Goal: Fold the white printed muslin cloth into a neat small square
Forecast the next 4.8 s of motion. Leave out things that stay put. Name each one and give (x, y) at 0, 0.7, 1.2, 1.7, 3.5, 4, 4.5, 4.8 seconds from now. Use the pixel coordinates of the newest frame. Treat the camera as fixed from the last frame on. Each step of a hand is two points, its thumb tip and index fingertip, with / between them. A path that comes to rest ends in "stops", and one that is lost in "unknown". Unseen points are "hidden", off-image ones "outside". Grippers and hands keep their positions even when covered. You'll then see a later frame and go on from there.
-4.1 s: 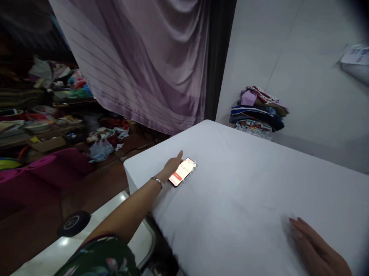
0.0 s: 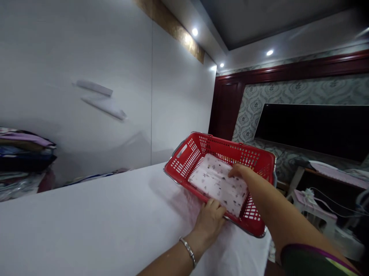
red plastic basket: (220, 181) (228, 178) (212, 232) stops
white muslin cloth with mixed prints: (219, 182) (245, 120) (213, 159) (82, 242) outside outside (124, 255) (69, 194)
left hand: (223, 217)/(226, 215) (239, 188)/(241, 174) (198, 207)/(206, 208) unknown
right hand: (230, 177)/(232, 175) (265, 127)/(272, 127) (246, 136)/(240, 131) (126, 246)/(123, 242) unknown

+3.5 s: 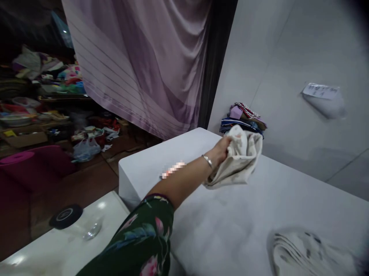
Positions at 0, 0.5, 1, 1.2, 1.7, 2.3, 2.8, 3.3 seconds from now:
white muslin cloth with mixed prints: (311, 255) (311, 255) (351, 256) (361, 180) (264, 227) (304, 238) (287, 209) (292, 214)

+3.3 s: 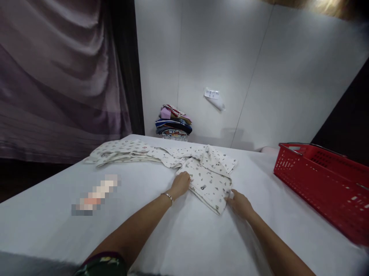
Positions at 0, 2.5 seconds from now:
white muslin cloth with mixed prints: (206, 175) (216, 159)
left hand: (189, 179)/(190, 182) (190, 122)/(184, 114)
right hand: (227, 197)/(230, 191) (265, 142)/(270, 136)

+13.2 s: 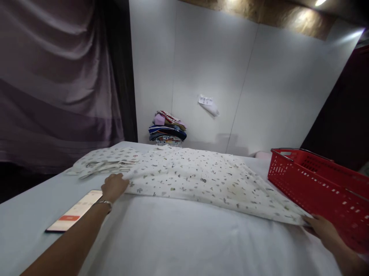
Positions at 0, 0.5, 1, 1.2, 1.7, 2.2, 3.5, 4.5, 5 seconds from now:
white muslin cloth with mixed prints: (205, 180) (209, 212) (204, 211) (204, 211) (202, 206) (211, 206) (214, 212) (221, 209) (221, 209)
left hand: (126, 181)/(123, 179) (94, 237)/(95, 227) (112, 218)/(100, 218) (126, 202)/(115, 201) (138, 186)/(133, 185) (172, 223)/(176, 216) (159, 192)/(158, 193) (187, 166)/(189, 169) (188, 168)/(187, 166)

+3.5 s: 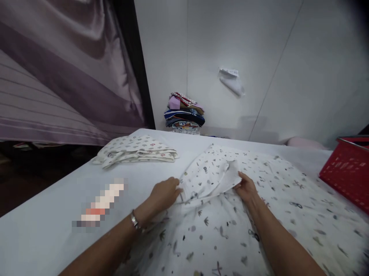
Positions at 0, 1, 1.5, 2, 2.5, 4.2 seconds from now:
white muslin cloth with mixed prints: (242, 211) (250, 208) (250, 208) (252, 207) (251, 207) (229, 183)
left hand: (180, 189)/(178, 189) (210, 158)/(211, 161) (210, 160)/(209, 157) (216, 164)/(216, 168) (224, 170)/(227, 171) (165, 128)/(166, 128)
right hand: (237, 173)/(238, 172) (240, 169)/(243, 175) (237, 171)/(240, 173) (232, 170)/(234, 172) (229, 168)/(231, 170) (223, 178)/(219, 178)

